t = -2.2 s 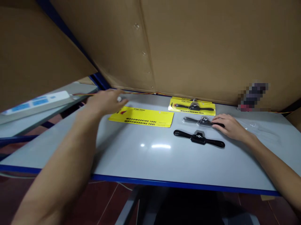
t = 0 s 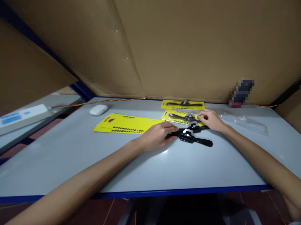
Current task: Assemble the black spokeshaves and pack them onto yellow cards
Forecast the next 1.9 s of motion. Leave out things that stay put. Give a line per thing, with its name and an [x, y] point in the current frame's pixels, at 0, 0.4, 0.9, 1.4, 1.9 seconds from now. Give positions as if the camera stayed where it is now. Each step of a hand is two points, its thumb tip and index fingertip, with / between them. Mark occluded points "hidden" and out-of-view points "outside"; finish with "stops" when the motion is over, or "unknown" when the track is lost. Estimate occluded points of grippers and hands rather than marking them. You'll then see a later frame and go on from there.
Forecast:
black spokeshave: [194, 128] [194, 130] [194, 135] stops
black spokeshave: [187, 137] [186, 137] [185, 142] stops
packaged spokeshave on yellow card: [185, 118] [185, 118] [187, 121] [189, 118] [194, 114]
left hand: [176, 135]/[180, 131] [178, 139]/[181, 130] [176, 139]/[178, 138] [165, 118]/[167, 116] [161, 112]/[160, 104]
right hand: [199, 116]/[197, 119] [199, 124]/[194, 119] [200, 125]/[196, 123] [205, 118]/[201, 119] [209, 116]/[202, 116]

